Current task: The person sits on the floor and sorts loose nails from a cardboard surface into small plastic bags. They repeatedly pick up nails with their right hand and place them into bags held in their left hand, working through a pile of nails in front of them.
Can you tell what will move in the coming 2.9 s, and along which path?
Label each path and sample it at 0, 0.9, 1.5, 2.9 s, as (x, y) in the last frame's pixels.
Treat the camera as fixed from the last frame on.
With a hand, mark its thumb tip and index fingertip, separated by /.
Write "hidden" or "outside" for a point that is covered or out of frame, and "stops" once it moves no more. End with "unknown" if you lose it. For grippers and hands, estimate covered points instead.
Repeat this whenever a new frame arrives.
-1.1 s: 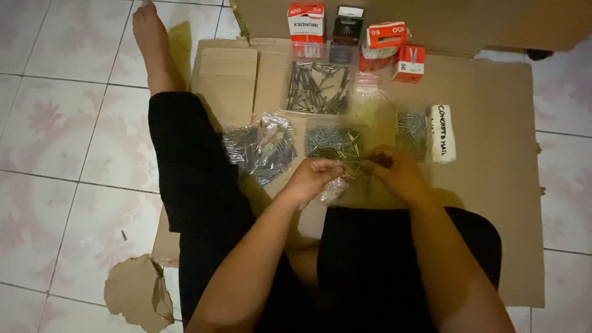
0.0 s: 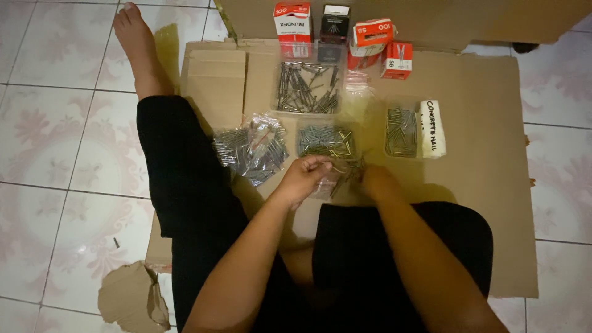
right hand: (362, 181)/(363, 183) (363, 163)/(364, 144) (347, 163)/(352, 149) (364, 153)/(363, 149)

